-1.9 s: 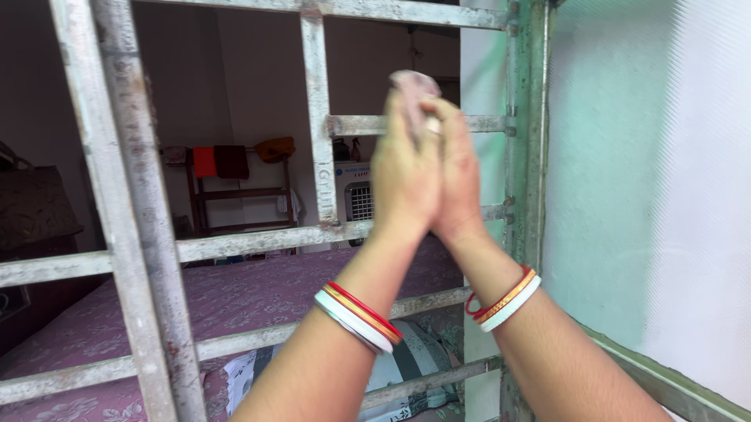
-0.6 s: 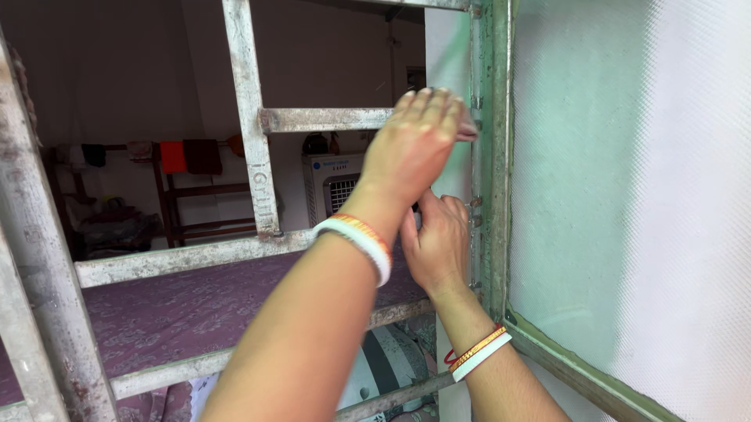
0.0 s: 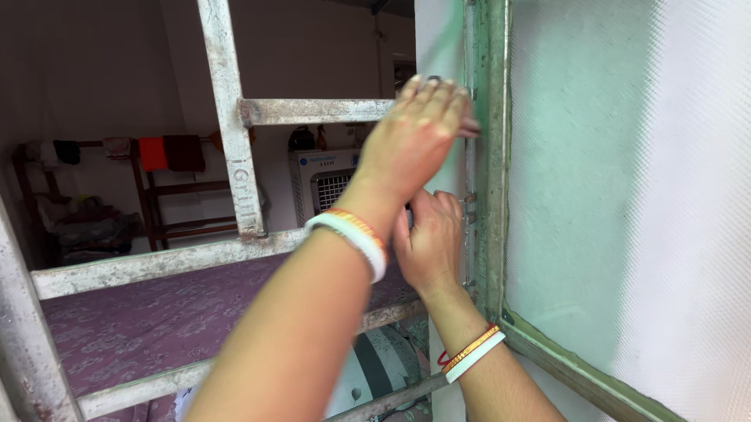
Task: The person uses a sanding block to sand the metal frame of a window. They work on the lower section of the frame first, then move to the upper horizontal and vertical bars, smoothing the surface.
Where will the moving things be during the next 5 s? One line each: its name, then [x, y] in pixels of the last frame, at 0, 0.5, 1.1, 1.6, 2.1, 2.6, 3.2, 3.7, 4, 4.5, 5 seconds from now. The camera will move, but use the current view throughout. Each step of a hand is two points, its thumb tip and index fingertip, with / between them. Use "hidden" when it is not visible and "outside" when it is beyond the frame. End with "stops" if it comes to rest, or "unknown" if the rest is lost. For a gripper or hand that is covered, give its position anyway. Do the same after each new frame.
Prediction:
pinkish sanding pad: [467, 122] [476, 114] [462, 143] [469, 186] [468, 186] [448, 202] [450, 203] [428, 218] [386, 216] [391, 219] [398, 224]
left hand: [448, 118]/[458, 87] [472, 115]/[468, 86] [451, 165]/[457, 139] [454, 179]/[451, 181] [459, 204]/[456, 211] [441, 214]/[439, 210] [445, 221]/[444, 214] [420, 236]/[420, 208] [374, 241]/[374, 216] [385, 256]/[378, 218] [380, 259]/[385, 228]
right hand: [399, 207]/[407, 199] [390, 210]/[404, 195] [378, 264]/[395, 221] [376, 261]/[399, 220] [392, 281]/[403, 255] [398, 247]/[444, 208] [404, 253]/[450, 209] [406, 260]/[444, 213] [381, 262]/[389, 214] [392, 248]/[396, 211] [398, 252]/[402, 218]

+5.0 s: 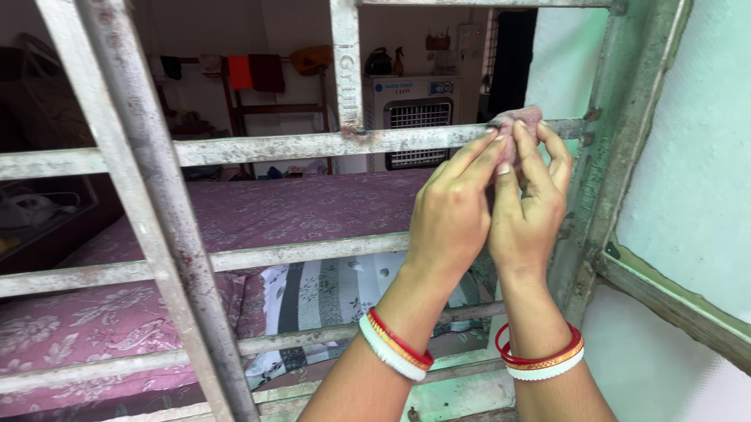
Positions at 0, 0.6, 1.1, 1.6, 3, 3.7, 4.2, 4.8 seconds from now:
pinkish sanding pad: [514, 132] [490, 123] [490, 129] [418, 147] [384, 129] [354, 124] [331, 162] [337, 149]
left hand: [489, 168]/[501, 135] [462, 160]/[478, 129] [463, 180]/[474, 144] [419, 207]/[420, 172] [349, 219]/[346, 169] [339, 160]/[349, 100] [309, 189]/[330, 140] [331, 173]/[345, 130]
right hand: [505, 164]/[516, 127] [478, 156]/[496, 114] [479, 160]/[500, 115] [434, 179]/[420, 140] [403, 154]/[386, 114] [425, 115]/[433, 75] [405, 131]/[407, 119] [398, 132]/[402, 122]

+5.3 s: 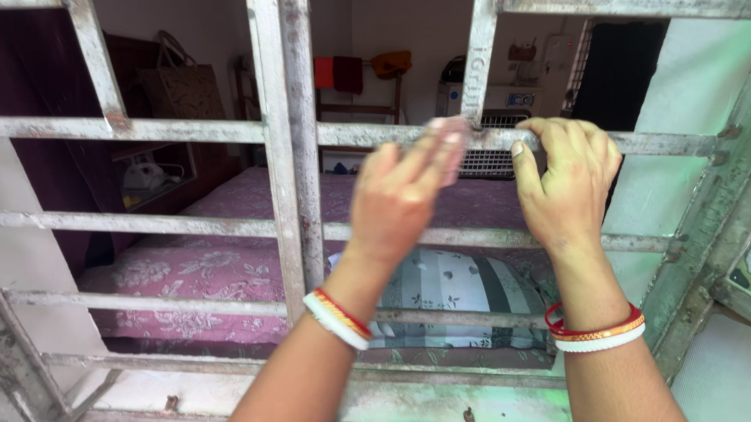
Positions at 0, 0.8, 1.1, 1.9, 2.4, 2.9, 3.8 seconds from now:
pinkish sanding pad: [446, 149] [413, 158] [410, 151] [397, 144] [435, 117] [397, 120] [328, 129]
left hand: [425, 163]/[449, 131] [387, 167]/[413, 135] [381, 165]/[407, 128] [368, 167]/[391, 122] [423, 174]/[419, 115] [323, 227]/[328, 195] [298, 217]/[289, 181]
right hand: [516, 146]/[524, 135] [509, 146]/[522, 135] [507, 152]/[522, 133] [511, 153]/[525, 131] [438, 141]/[443, 103] [421, 154]/[393, 105] [343, 163]/[311, 116]

